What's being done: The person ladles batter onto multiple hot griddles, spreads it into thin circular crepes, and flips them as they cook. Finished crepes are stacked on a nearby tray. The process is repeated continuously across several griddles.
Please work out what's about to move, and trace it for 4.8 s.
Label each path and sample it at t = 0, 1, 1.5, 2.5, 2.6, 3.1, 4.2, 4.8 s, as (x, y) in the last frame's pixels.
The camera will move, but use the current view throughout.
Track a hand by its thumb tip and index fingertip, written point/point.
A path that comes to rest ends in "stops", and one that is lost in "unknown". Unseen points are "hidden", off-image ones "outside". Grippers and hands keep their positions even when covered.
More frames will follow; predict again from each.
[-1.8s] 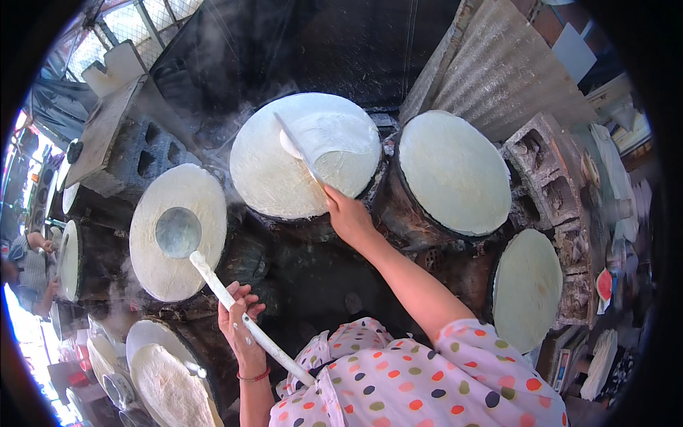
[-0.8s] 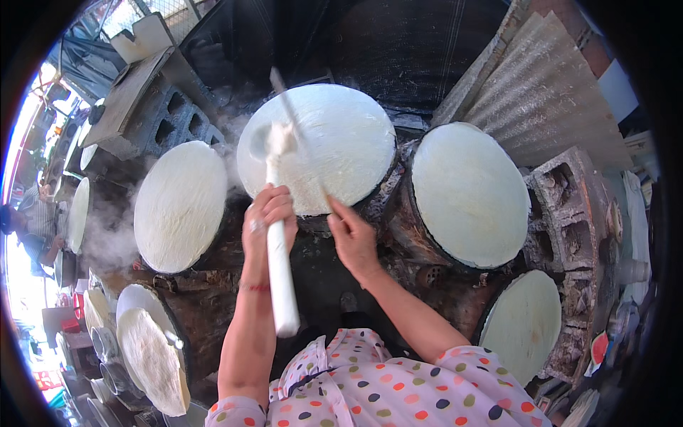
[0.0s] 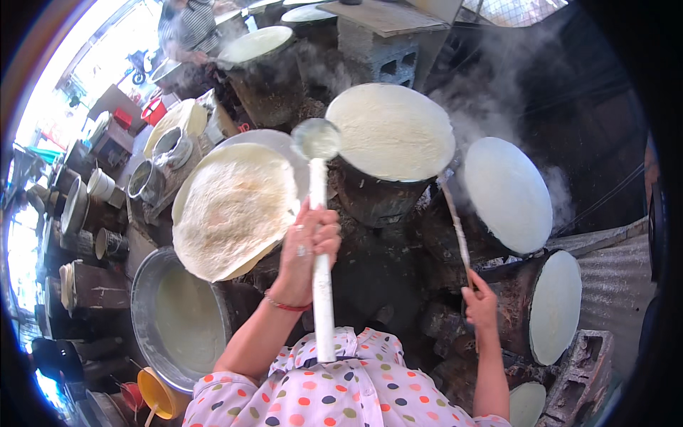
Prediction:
metal ladle with long white handle: (319, 230) (149, 323) (146, 295) (375, 271) (421, 302) (469, 378) (395, 332) (425, 377)
long flat wooden spatula: (463, 248) (233, 140) (226, 141) hidden outside outside (528, 397) hidden
round crepe with large browned patches: (235, 213) (241, 214) (235, 218) outside outside outside outside outside
thin round pale crepe: (526, 404) (526, 404) (526, 404) (526, 404) (526, 404) (526, 404) outside outside
left hand: (311, 208)/(319, 200) (137, 318)/(144, 321) (135, 287)/(141, 288) (377, 254)/(386, 266) (430, 293)/(436, 298) (481, 367)/(469, 381) (400, 320)/(397, 328) (444, 367)/(430, 373)
right hand: (467, 286)/(471, 269) (258, 147)/(264, 141) (256, 157)/(262, 152) outside outside outside (502, 421)/(501, 421) unknown

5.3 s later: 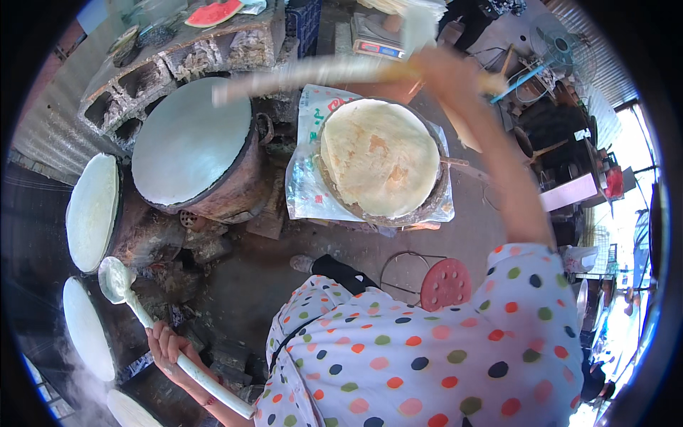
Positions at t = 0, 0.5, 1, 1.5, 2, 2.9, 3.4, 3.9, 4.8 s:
metal ladle with long white handle: (161, 337) (156, 345) (172, 337) (261, 408) (387, 384) outside outside outside outside
long flat wooden spatula: (357, 72) (326, 169) (357, 106) (172, 366) (329, 413) outside outside outside outside
left hand: (147, 335)/(154, 342) (144, 345)/(148, 351) (159, 338)/(165, 346) (255, 421)/(253, 420) (384, 395)/(385, 394) outside outside outside outside
right hand: (421, 74)/(417, 66) (367, 194)/(370, 188) (361, 157)/(355, 152) (188, 342)/(184, 350) (313, 417)/(317, 413) outside outside (206, 417)/(204, 425) (211, 422)/(207, 422)

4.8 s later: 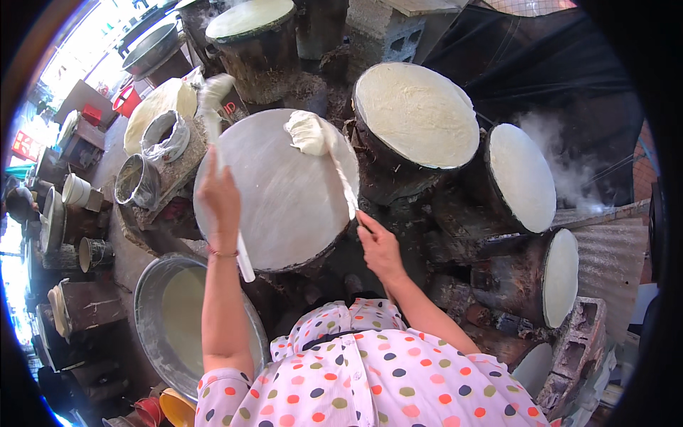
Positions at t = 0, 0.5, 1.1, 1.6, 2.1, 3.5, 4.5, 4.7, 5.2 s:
metal ladle with long white handle: (223, 181) (224, 224) (204, 251) (199, 264) (192, 287) (246, 349) (241, 342) (222, 354) (201, 382)
long flat wooden spatula: (348, 192) (289, 188) (302, 192) (277, 199) (290, 194) (269, 160) (324, 237) (288, 237) (275, 287)
left hand: (229, 172)/(212, 148) (231, 234)/(214, 212) (212, 256)/(195, 236) (202, 271)/(189, 254) (195, 285)/(188, 271) (246, 339)/(237, 330) (242, 333)/(235, 318) (226, 349)/(221, 334) (203, 377)/(199, 362)
right hand: (364, 229)/(364, 213) (315, 217)/(312, 199) (326, 212)/(322, 196) (319, 214)/(310, 197) (328, 200)/(316, 187) (302, 170)/(290, 169) (378, 247)/(362, 235) (317, 269)/(307, 252) (280, 303)/(274, 292)

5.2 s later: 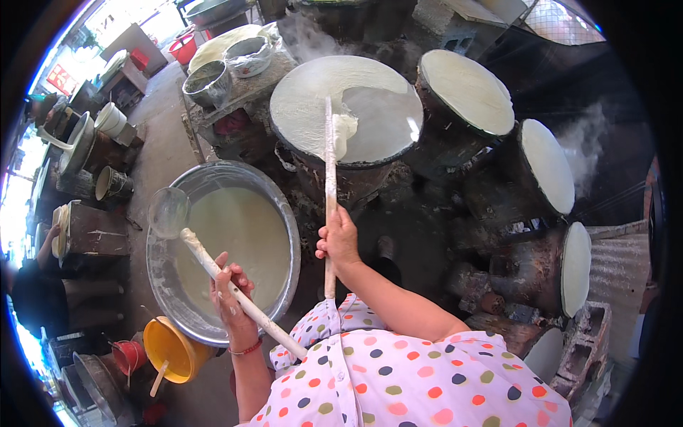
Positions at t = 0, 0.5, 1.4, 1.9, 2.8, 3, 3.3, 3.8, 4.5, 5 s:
metal ladle with long white handle: (220, 278) (240, 268) (289, 247) (310, 241) (324, 192) (318, 185) (301, 188) (292, 159) (365, 169) (350, 159)
long flat wooden spatula: (331, 194) (339, 208) (394, 184) (408, 161) (420, 136) (411, 136) (421, 135) (416, 120) (359, 146) (365, 171)
left hand: (226, 269)/(225, 255) (248, 258)/(248, 242) (301, 236)/(295, 221) (322, 229)/(311, 215) (337, 185)/(330, 176) (331, 178)/(324, 169) (314, 178)/(310, 169) (305, 145)/(299, 139) (356, 147)/(350, 142) (337, 128)/(342, 133)
right hand: (333, 210)/(326, 202) (355, 218)/(351, 219) (423, 198)/(418, 198) (436, 181)/(437, 183) (425, 152)/(422, 142) (414, 153)/(413, 142) (420, 152)/(417, 142) (415, 133)/(409, 127) (378, 178)/(374, 165) (387, 185)/(383, 172)

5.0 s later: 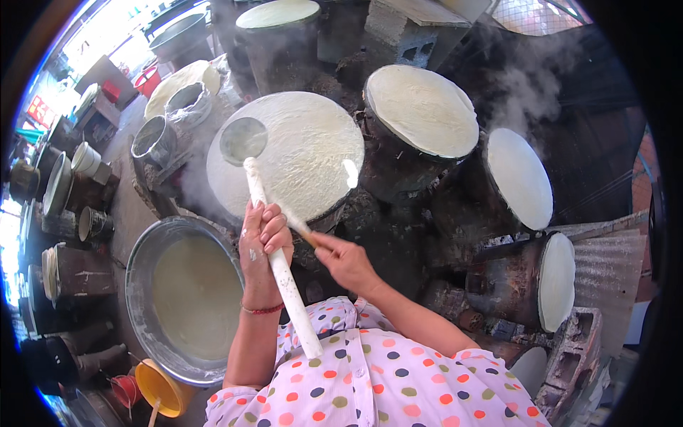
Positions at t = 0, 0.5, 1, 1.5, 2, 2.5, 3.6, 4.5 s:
metal ladle with long white handle: (269, 235) (250, 211) (338, 143) (416, 125) (478, 181) (513, 300) (499, 370) (206, 340)
long flat wooden spatula: (301, 228) (375, 179) (535, 245) (569, 260) (597, 395) outside outside (232, 285)
thin round pale crepe: (556, 282) (556, 282) (556, 282) (566, 273) (546, 369) outside outside outside
left hand: (253, 204)/(259, 208) (243, 181)/(249, 191) (337, 120)/(343, 123) (417, 106)/(420, 116) (483, 170)/(481, 178) (527, 291)/(521, 295) (515, 360)/(510, 368) (195, 326)/(196, 324)
right hand: (323, 242)/(320, 226) (368, 217)/(366, 215) (520, 277)/(528, 271) (563, 294)/(565, 296) (583, 395)/(580, 401) outside outside (262, 288)/(252, 281)

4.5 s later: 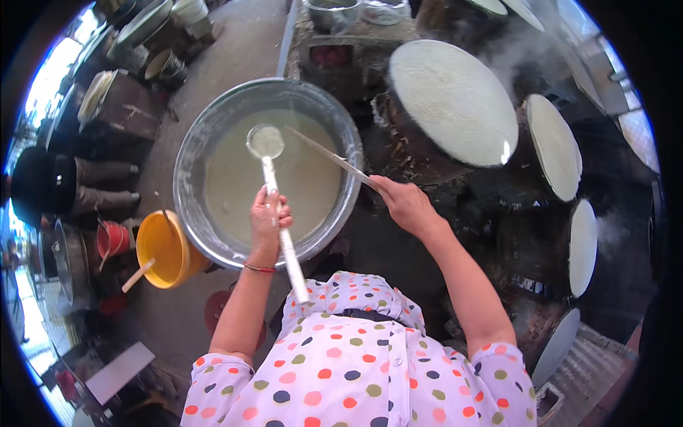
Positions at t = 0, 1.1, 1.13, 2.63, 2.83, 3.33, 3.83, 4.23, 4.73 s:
metal ladle with long white handle: (277, 211) (230, 187) (217, 181) outside outside (479, 415) (495, 418) (500, 411) (511, 403)
long flat wooden spatula: (352, 171) (302, 165) (297, 159) outside outside outside (457, 421) outside outside
left hand: (275, 191)/(277, 189) (216, 170)/(225, 165) (202, 167)/(210, 159) outside outside (476, 417)/(479, 426) (494, 419)/(499, 421) (498, 413)/(503, 413) (511, 406)/(515, 404)
right hand: (385, 190)/(375, 178) (328, 181)/(311, 175) (321, 174)/(303, 167) (412, 426)/outside outside outside (458, 417)/(454, 418) (444, 426)/outside outside

